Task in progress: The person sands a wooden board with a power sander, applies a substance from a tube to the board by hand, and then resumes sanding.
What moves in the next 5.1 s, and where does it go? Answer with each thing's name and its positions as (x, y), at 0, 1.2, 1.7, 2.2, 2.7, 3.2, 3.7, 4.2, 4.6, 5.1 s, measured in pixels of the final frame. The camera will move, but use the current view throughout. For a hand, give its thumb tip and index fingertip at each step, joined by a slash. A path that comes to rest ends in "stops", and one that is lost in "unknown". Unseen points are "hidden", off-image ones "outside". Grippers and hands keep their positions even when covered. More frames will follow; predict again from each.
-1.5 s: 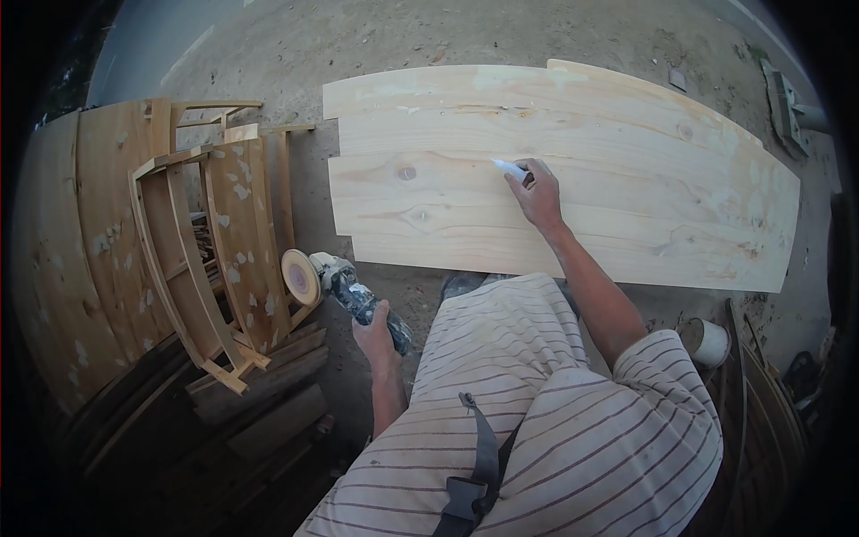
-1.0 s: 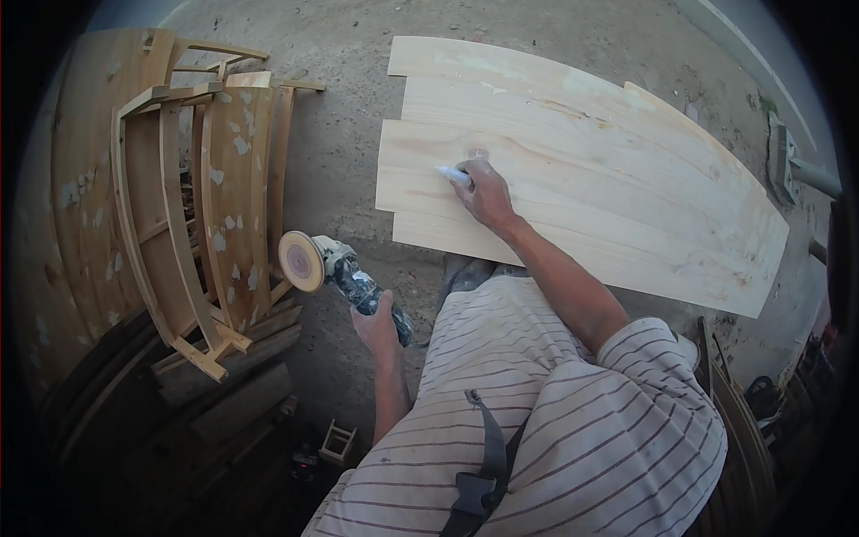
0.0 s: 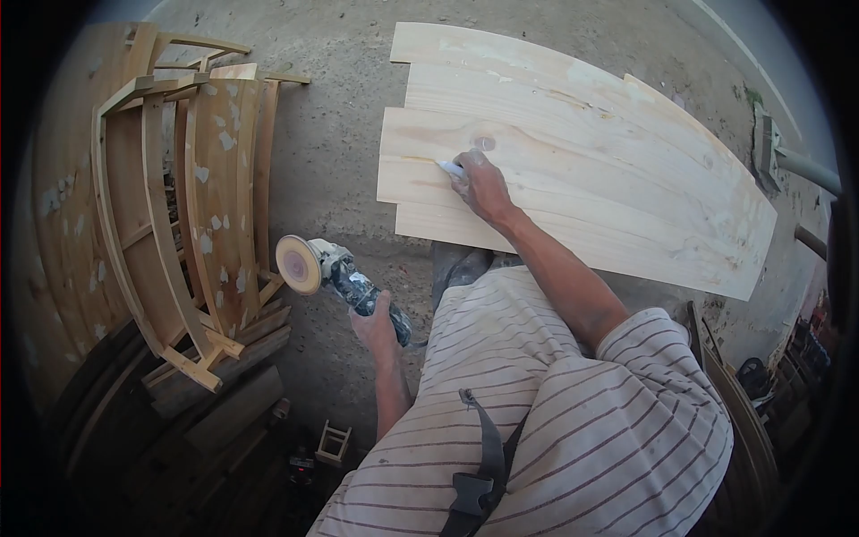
angle grinder with sanding disc: (341, 275) (446, 274) (491, 398) (487, 406) (493, 409) (509, 316) (534, 243) (471, 210) (393, 196) (447, 205)
small white glue bottle: (454, 169) (560, 365) (460, 495) (447, 490) (447, 490) (447, 490) hidden hidden hidden hidden
left hand: (383, 293)/(368, 294) (449, 313)/(435, 301) (467, 410)/(465, 384) (463, 417)/(458, 391) (463, 423)/(465, 388) (418, 365)/(429, 331) (492, 300)/(477, 271) (489, 238)/(480, 230) (414, 209)/(412, 206) (470, 226)/(465, 223)
right hand: (455, 177)/(458, 166) (556, 375)/(562, 366) (462, 496)/(460, 498) (449, 497)/(442, 508) (490, 431)/(478, 397) (474, 315)/(509, 292) (498, 268)/(527, 255) (454, 254)/(484, 234) (399, 241)/(425, 209) (445, 252)/(475, 227)

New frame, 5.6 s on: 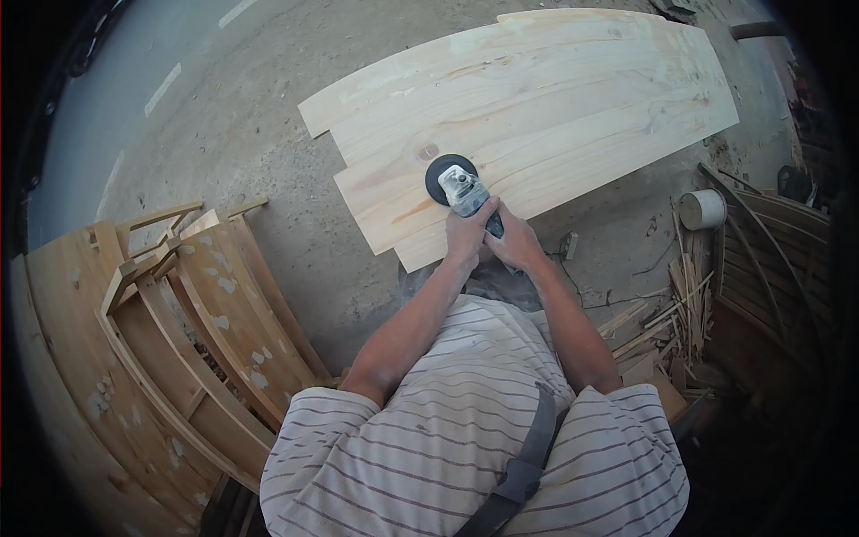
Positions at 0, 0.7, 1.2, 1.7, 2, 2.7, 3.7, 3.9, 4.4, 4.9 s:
angle grinder with sanding disc: (463, 189) (374, 129) (494, 75) (546, 63) (451, 95) (389, 87) (466, 44) (377, 68) (322, 81) (404, 50)
left hand: (494, 200)/(485, 202) (394, 118)/(392, 128) (523, 75)/(515, 84) (575, 68)/(563, 76) (475, 88)/(468, 98) (413, 74)/(413, 87) (498, 39)/(492, 50) (403, 58)/(402, 69) (336, 64)/(341, 76) (426, 39)/(425, 53)
right hand: (480, 232)/(496, 203) (399, 163)/(408, 132) (523, 112)/(525, 90) (569, 98)/(567, 83) (488, 123)/(484, 98) (426, 111)/(429, 87) (494, 75)/(496, 58) (410, 90)/(414, 67) (351, 100)/(361, 76) (435, 77)/(443, 58)

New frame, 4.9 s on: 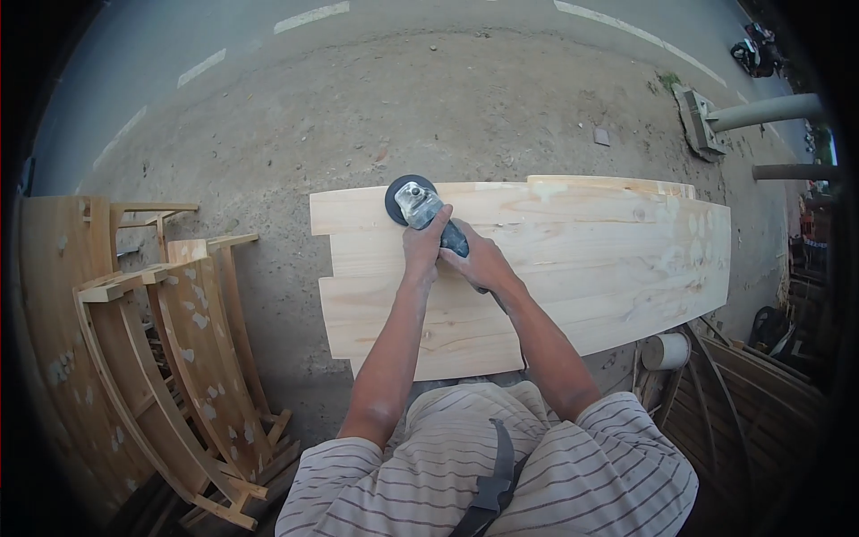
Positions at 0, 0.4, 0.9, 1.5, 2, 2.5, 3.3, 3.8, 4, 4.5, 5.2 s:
angle grinder with sanding disc: (420, 207) (521, 204) (545, 202) (369, 221) (495, 212) (604, 222) (502, 233) (621, 239) (652, 242) (602, 245) (616, 238)
left hand: (445, 207)/(440, 213) (545, 211)/(534, 211) (566, 216)/(553, 219) (390, 220)/(389, 224) (523, 220)/(513, 223) (623, 235)/(610, 238) (526, 233)/(515, 235) (639, 250)/(629, 252) (668, 253)/(658, 254) (621, 247)/(607, 246) (636, 245)/(625, 247)
right hand: (438, 256)/(456, 224) (529, 250)/(540, 229) (543, 243)/(551, 225) (388, 268)/(405, 231) (512, 262)/(521, 232) (605, 263)/(608, 246) (520, 279)/(525, 248) (632, 278)/(633, 256) (655, 277)/(656, 260) (617, 282)/(614, 256) (630, 276)/(628, 257)

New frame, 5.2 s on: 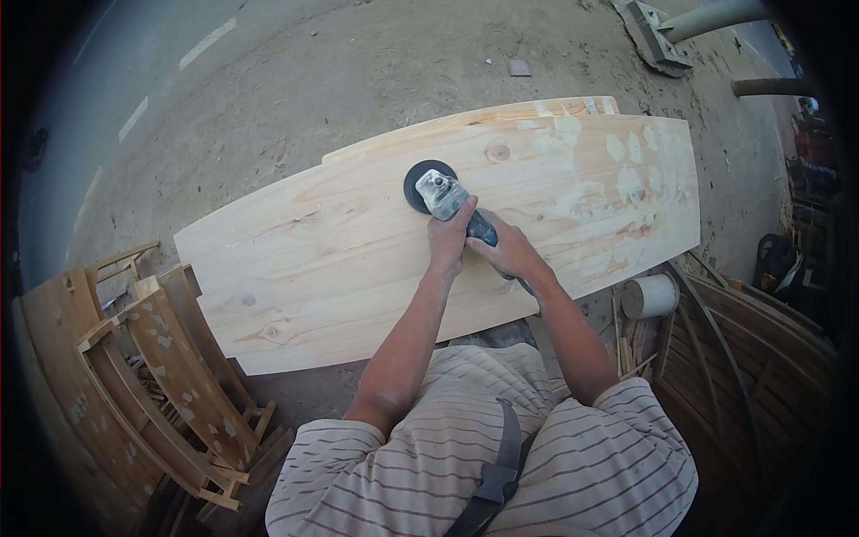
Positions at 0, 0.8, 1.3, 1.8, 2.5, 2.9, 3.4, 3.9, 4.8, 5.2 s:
angle grinder with sanding disc: (443, 196) (580, 178) (446, 196) (359, 178) (528, 143) (578, 139) (488, 158) (543, 143) (572, 153) (560, 160)
left hand: (471, 199)/(468, 203) (606, 190)/(595, 193) (471, 196)/(464, 198) (380, 171)/(383, 179) (556, 147)/(546, 155) (602, 148)/(588, 154) (516, 164)/(505, 169) (568, 151)/(556, 157) (596, 159)/(583, 165) (582, 164)/(570, 168)
right hand: (467, 244)/(478, 214) (593, 223)/(598, 198) (475, 239)/(479, 199) (389, 217)/(404, 180) (549, 186)/(552, 164) (588, 180)/(590, 164) (508, 200)/(512, 176) (559, 187)/(558, 166) (591, 194)/(584, 174) (580, 201)/(577, 178)

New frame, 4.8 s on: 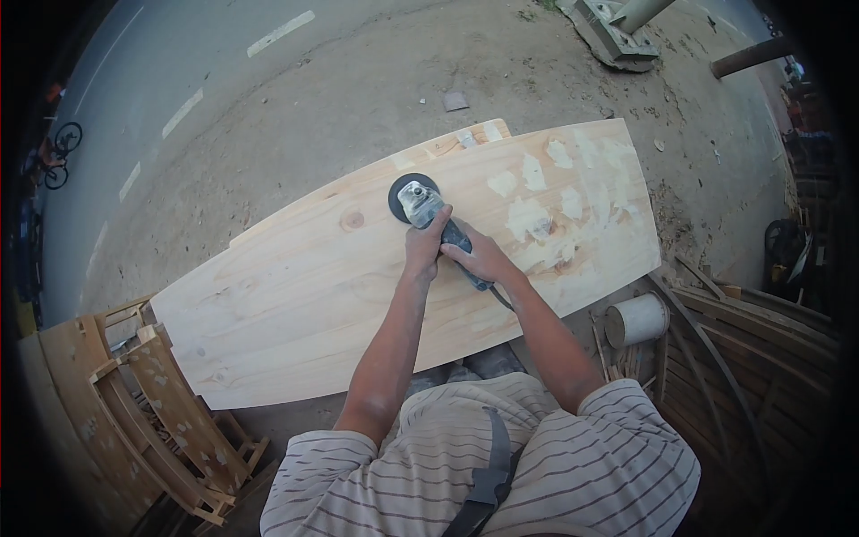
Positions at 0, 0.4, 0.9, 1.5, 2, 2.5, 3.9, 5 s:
angle grinder with sanding disc: (423, 205) (406, 217) (510, 192) (401, 238) (494, 209) (530, 204) (419, 284) (387, 302)
left hand: (447, 207)/(445, 214) (426, 217)/(427, 221) (538, 199)/(531, 207) (423, 235)/(423, 238) (519, 216)/(514, 222) (555, 217)/(543, 220) (441, 286)/(441, 285) (404, 303)/(405, 298)
right hand: (444, 248)/(454, 222) (427, 259)/(442, 229) (526, 237)/(533, 214) (425, 275)/(442, 241) (512, 257)/(523, 229) (538, 246)/(545, 224) (446, 323)/(456, 288) (415, 339)/(429, 302)

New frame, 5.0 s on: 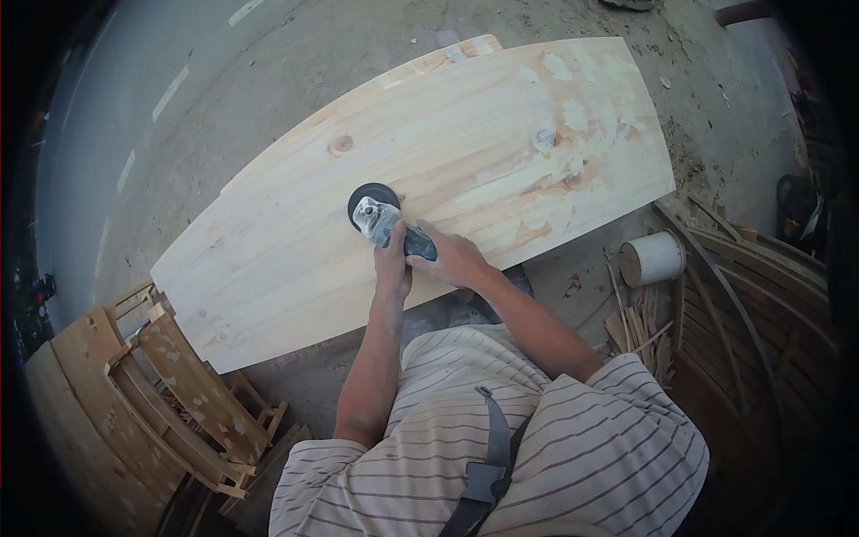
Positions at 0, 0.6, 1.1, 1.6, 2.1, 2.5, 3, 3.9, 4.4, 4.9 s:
angle grinder with sanding disc: (381, 223) (533, 182) (508, 182) (312, 255) (392, 209) (343, 257) (461, 223) (483, 224) (549, 204) (491, 230)
left hand: (400, 222)/(402, 220) (560, 190)/(553, 196) (537, 190)/(527, 196) (324, 248)/(335, 248) (412, 213)/(416, 218) (363, 256)/(367, 254) (489, 230)/(486, 234) (509, 232)/(502, 234) (571, 218)/(562, 222) (511, 239)/(505, 240)
right hand: (414, 261)/(428, 221) (556, 225)/(563, 196) (533, 229)/(536, 196) (341, 286)/(353, 245) (412, 256)/(430, 221) (373, 293)/(387, 257) (485, 269)/(499, 235) (509, 268)/(517, 235) (560, 252)/(568, 227) (512, 274)/(522, 242)

